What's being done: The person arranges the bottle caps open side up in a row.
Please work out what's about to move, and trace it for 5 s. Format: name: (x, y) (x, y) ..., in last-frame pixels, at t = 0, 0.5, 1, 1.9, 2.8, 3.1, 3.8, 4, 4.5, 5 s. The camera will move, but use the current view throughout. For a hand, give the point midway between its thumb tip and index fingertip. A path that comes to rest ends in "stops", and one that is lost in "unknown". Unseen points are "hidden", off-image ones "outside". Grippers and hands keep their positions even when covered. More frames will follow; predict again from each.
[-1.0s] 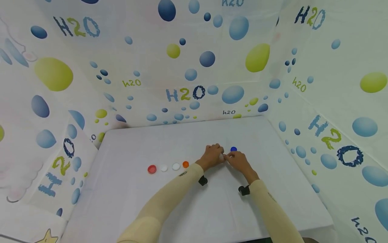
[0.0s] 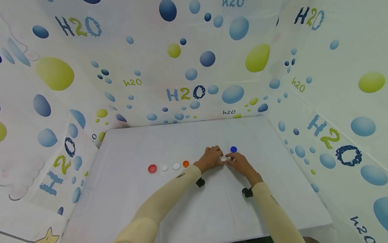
left hand: (219, 160) (220, 161) (220, 159) (221, 149) (229, 146) (228, 149) (227, 149) (228, 149) (229, 149) (232, 153)
right hand: (221, 159) (222, 161) (223, 161) (232, 151) (232, 150) (232, 151) (232, 151) (232, 150) (232, 151) (233, 154)

